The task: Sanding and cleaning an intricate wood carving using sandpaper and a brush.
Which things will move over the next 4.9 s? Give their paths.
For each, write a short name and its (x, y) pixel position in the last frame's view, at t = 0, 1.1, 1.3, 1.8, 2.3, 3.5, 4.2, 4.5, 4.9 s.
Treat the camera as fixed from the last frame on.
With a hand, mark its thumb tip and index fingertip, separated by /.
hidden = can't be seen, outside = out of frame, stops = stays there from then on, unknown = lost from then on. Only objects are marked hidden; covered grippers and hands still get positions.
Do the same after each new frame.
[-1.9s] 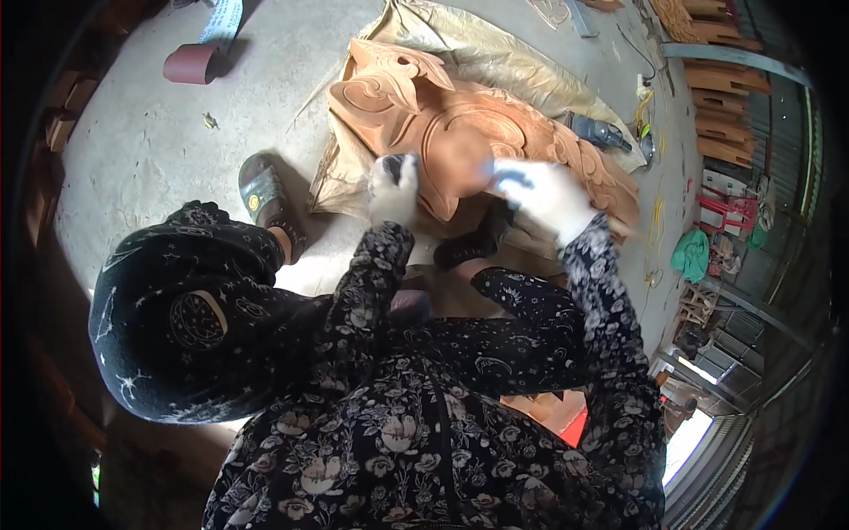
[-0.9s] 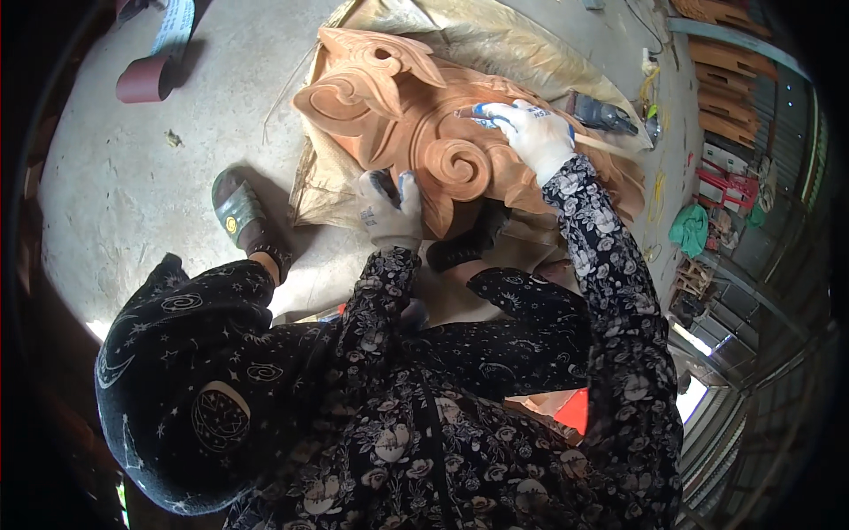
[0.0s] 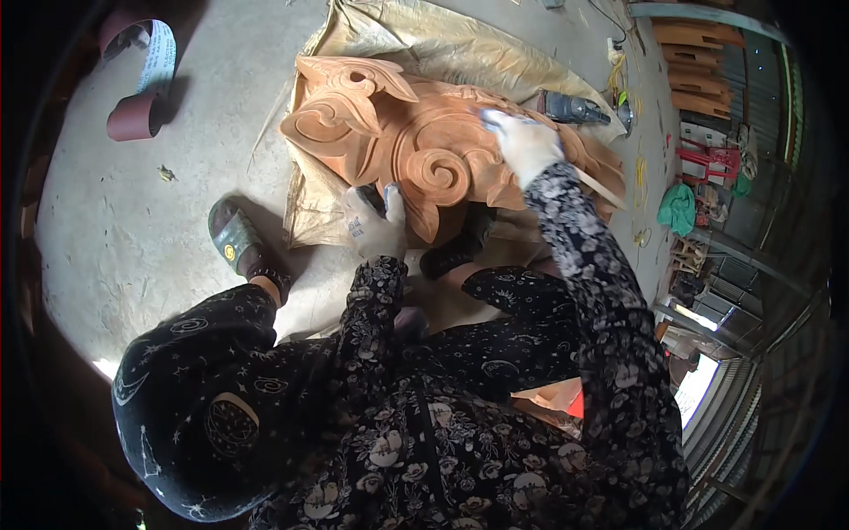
wooden sanding stick with sandpaper tip: (548, 155) (545, 162) (589, 169) (579, 152) (572, 195) (554, 216) (544, 224) (545, 212) (589, 168)
left hand: (398, 189)/(378, 194) (393, 195)/(360, 193) (388, 200)/(352, 198) (382, 189)/(352, 189) (418, 197)/(387, 193) (415, 201)/(394, 205) (392, 204)/(351, 214) (412, 190)/(366, 190) (416, 148)/(371, 153)
right hand: (519, 164)/(514, 159) (539, 159)/(533, 152) (526, 151)/(517, 142) (520, 132)/(516, 127) (544, 164)/(537, 155) (537, 195)/(533, 188) (509, 217)/(504, 203) (513, 190)/(506, 180) (515, 137)/(509, 127)

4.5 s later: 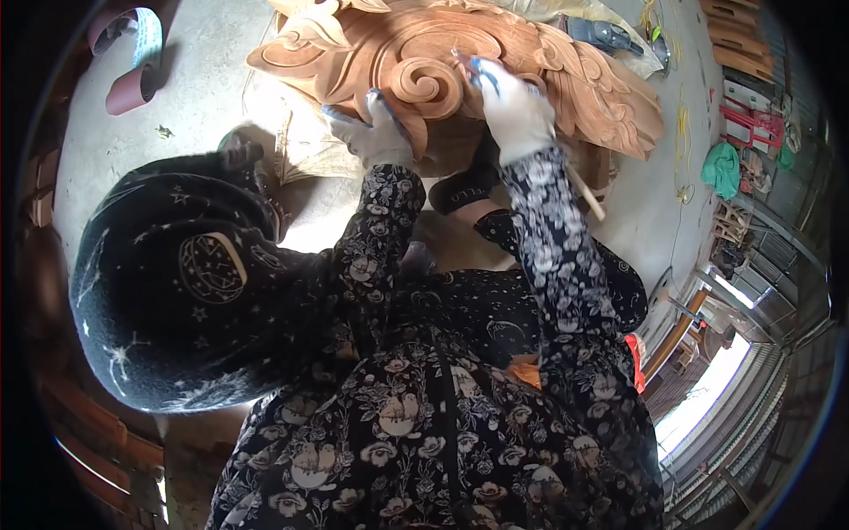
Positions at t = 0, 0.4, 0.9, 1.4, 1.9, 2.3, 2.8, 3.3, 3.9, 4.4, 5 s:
wooden sanding stick with sandpaper tip: (531, 135) (583, 80) (516, 46) (511, 52) (437, 69) (407, 7) outside outside outside (291, 148) (453, 235)
left hand: (369, 113)/(324, 117) (375, 68)/(331, 81) (351, 80)/(318, 104) (347, 114)/(304, 118) (287, 82)/(247, 105) (317, 93)/(269, 113) (320, 79)/(271, 97) (338, 109)/(286, 115) (294, 95)/(249, 113) (322, 144)/(261, 147) (380, 202)/(310, 192)
right hand: (485, 105)/(480, 98) (483, 43)/(480, 37) (450, 22)/(442, 20) (431, 52)/(419, 50) (386, 8)/(383, 5) (354, 10)/(360, 10) outside outside outside (257, 22)/(261, 16) (420, 181)/(408, 148)

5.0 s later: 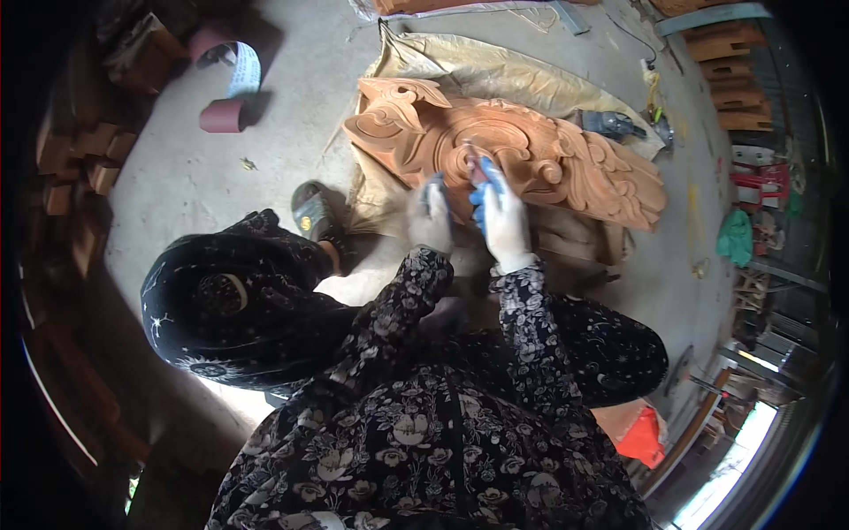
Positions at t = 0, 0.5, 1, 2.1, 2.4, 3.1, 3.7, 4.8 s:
wooden sanding stick with sandpaper tip: (495, 205) (341, 181) (390, 123) (223, 141) (312, 142) (333, 150) (371, 126) (485, 262)
left hand: (442, 213)/(391, 202) (430, 155)/(430, 147) (424, 133)/(444, 110) (307, 85)/(313, 75) (388, 118)/(389, 110) (369, 113)/(392, 102) (442, 145)/(450, 132) (426, 130)/(424, 116)
right hand: (476, 169)/(469, 153) (489, 166)/(482, 147) (572, 121)/(578, 112) (558, 106)/(567, 99) (540, 106)/(548, 98) (544, 129)/(550, 122) (555, 129)/(563, 122) (570, 146)/(568, 133)

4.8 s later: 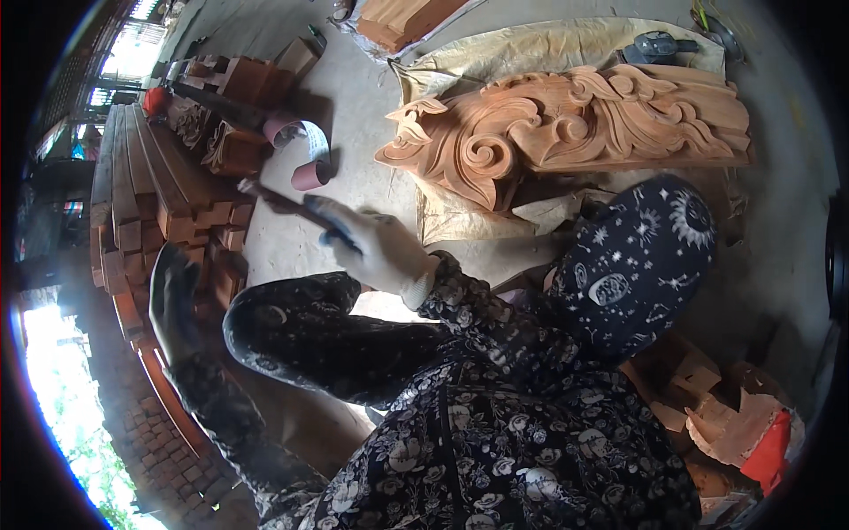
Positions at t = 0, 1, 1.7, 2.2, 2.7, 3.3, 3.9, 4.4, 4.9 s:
wooden sanding stick with sandpaper tip: (352, 238) (424, 141) (421, 103) (324, 124) (349, 292) (381, 214) (358, 209) (404, 248) (425, 198)
right hand: (420, 120)/(419, 110) (422, 111)/(427, 101) (398, 120)/(416, 111) (319, 137)/(326, 111) (370, 182)/(377, 170) (339, 214)/(349, 192) (370, 157)/(376, 148) (381, 159)/(385, 150) (400, 216)/(402, 207)

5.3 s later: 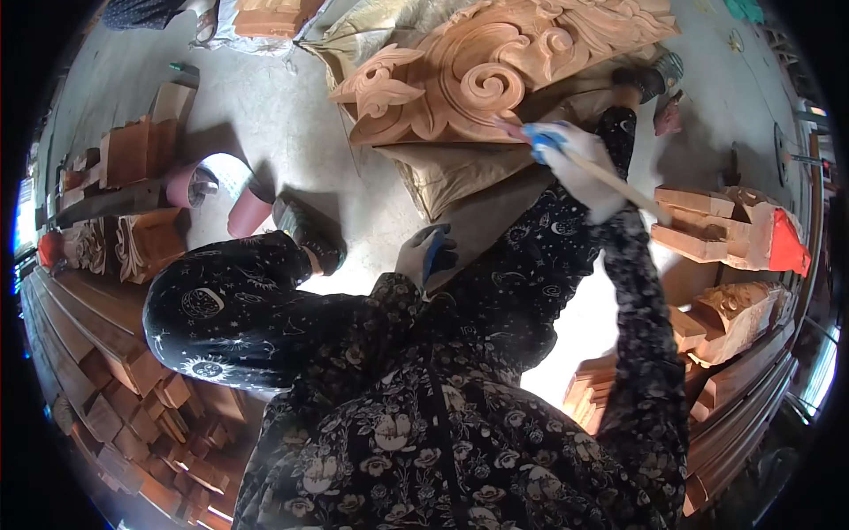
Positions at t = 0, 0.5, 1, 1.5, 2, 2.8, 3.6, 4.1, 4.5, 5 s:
wooden sanding stick with sandpaper tip: (584, 166) (537, 175) (553, 183) (562, 191) (558, 193) (614, 92) (592, 180) (582, 161) (584, 101) (594, 106)
left hand: (455, 264)/(463, 263) (467, 215)/(475, 213) (452, 218)/(458, 212) (459, 201)/(465, 199) (445, 202)/(449, 194) (465, 245)/(470, 240) (532, 224)/(533, 219) (515, 159)/(511, 149) (504, 138)/(502, 134) (420, 17)/(406, 6)
right hand: (512, 167)/(508, 152) (592, 147)/(584, 133) (548, 121)/(553, 107) (557, 116)/(558, 103) (544, 109)/(540, 96) (564, 104)/(557, 106) (625, 105)/(607, 92) (564, 170)/(543, 160) (544, 159)/(542, 133) (587, 66)/(592, 56)

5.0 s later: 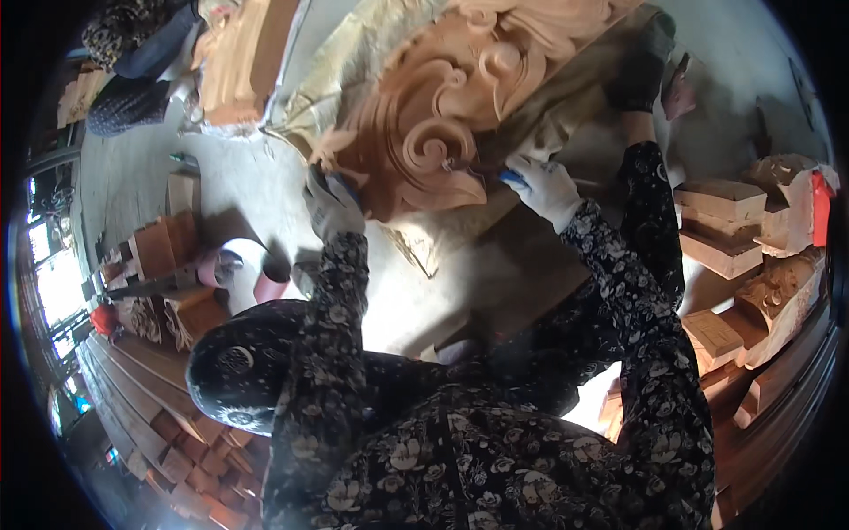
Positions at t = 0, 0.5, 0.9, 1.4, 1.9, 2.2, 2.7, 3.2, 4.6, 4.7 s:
wooden sanding stick with sandpaper tip: (524, 183) (499, 165) (502, 185) (537, 268) (579, 183) (538, 145) (485, 201) (557, 215) (649, 99) (664, 174)
left hand: (314, 145)/(303, 132) (318, 170)/(296, 155) (327, 141)/(302, 122) (315, 207)/(294, 196) (311, 205)/(289, 196) (312, 195)/(292, 183) (341, 178)/(320, 161) (448, 92)/(416, 56) (374, 94)/(357, 80) (376, 95)/(356, 83)
right hand: (508, 130)/(512, 112) (518, 194)/(526, 181) (536, 163)/(549, 125) (464, 149)/(452, 98) (487, 229)/(476, 207) (429, 143)/(415, 125) (499, 133)/(481, 117) (608, 183)/(609, 163) (629, 83)/(623, 57) (622, 119)/(616, 90)

